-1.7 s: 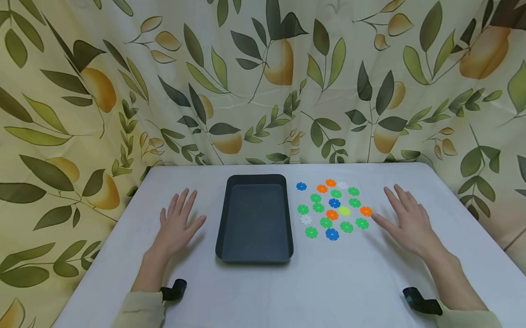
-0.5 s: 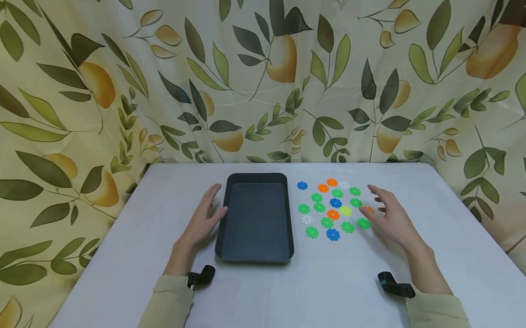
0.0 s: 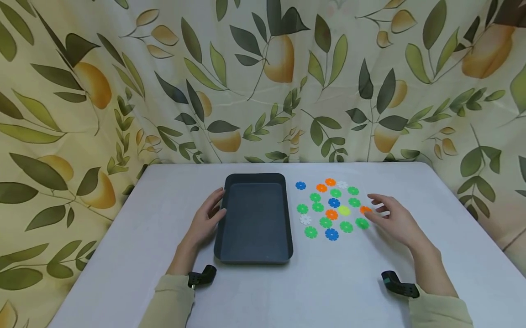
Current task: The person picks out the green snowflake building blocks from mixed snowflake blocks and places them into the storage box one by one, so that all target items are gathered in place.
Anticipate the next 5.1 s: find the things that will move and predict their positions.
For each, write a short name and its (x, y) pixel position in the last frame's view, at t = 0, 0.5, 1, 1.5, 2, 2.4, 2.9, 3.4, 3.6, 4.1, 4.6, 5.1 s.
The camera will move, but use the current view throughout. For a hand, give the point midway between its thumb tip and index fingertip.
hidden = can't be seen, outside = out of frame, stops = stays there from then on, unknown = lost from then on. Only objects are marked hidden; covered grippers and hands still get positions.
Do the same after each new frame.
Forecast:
green snowflake block: (362, 223) (362, 223) (362, 223) (362, 223) (361, 222) (361, 221) (360, 223) (355, 218) (350, 212) (335, 204) (315, 196) (297, 189)
right hand: (374, 204) (375, 211) (372, 218) (369, 223) (368, 221) (368, 222) (370, 221) (363, 214) (359, 207) (344, 199) (326, 191) (307, 185)

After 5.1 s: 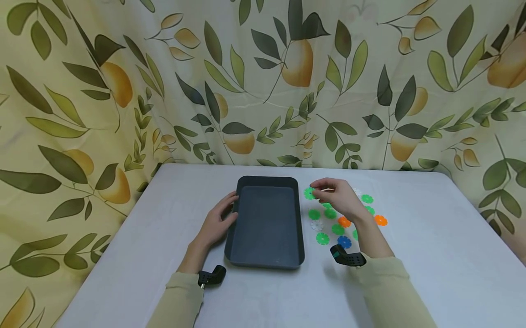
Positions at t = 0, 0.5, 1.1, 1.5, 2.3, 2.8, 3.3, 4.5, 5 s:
green snowflake block: (310, 193) (284, 189) (264, 186) (255, 188) (249, 189) (246, 191) stops
right hand: (320, 189) (296, 185) (275, 183) (268, 185) (260, 185) (257, 187) (257, 189) (260, 187) (270, 176)

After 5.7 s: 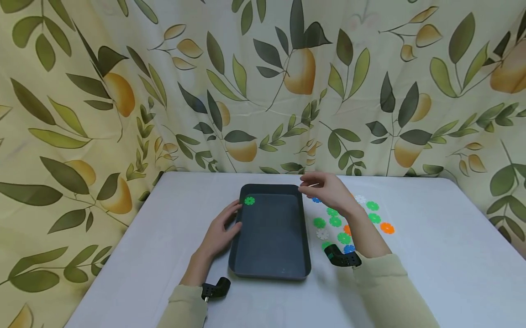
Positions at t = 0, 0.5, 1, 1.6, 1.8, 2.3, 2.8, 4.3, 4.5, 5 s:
right hand: (309, 184) (334, 190) (354, 194) (375, 198) (379, 201) (385, 209) (385, 213) (382, 218) stops

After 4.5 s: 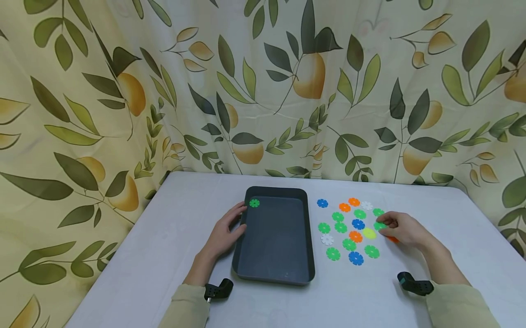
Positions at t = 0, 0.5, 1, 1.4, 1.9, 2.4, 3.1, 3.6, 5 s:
green snowflake block: (381, 225) (380, 225) (379, 225) (379, 223) (373, 216) (359, 209) (339, 198) (323, 194) (275, 199)
right hand: (388, 226) (388, 225) (388, 224) (386, 220) (380, 213) (367, 204) (348, 195) (333, 191) (286, 196)

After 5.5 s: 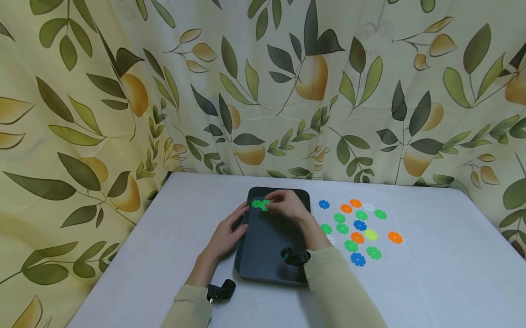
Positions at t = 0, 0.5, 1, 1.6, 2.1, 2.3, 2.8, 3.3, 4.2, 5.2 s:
green snowflake block: (265, 205) (258, 208) (257, 212) stops
right hand: (276, 202) (269, 205) (268, 211) (266, 212) (266, 211) (267, 211) (268, 211) (271, 206) (288, 197) (324, 200)

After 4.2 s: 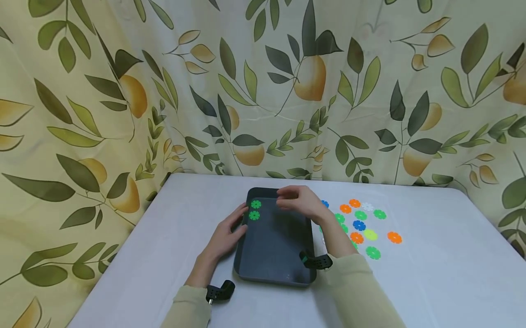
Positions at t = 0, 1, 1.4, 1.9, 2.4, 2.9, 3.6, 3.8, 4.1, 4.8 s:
right hand: (287, 198) (323, 200) (338, 207) (355, 217) (372, 226) (380, 236) (380, 246) (379, 248) stops

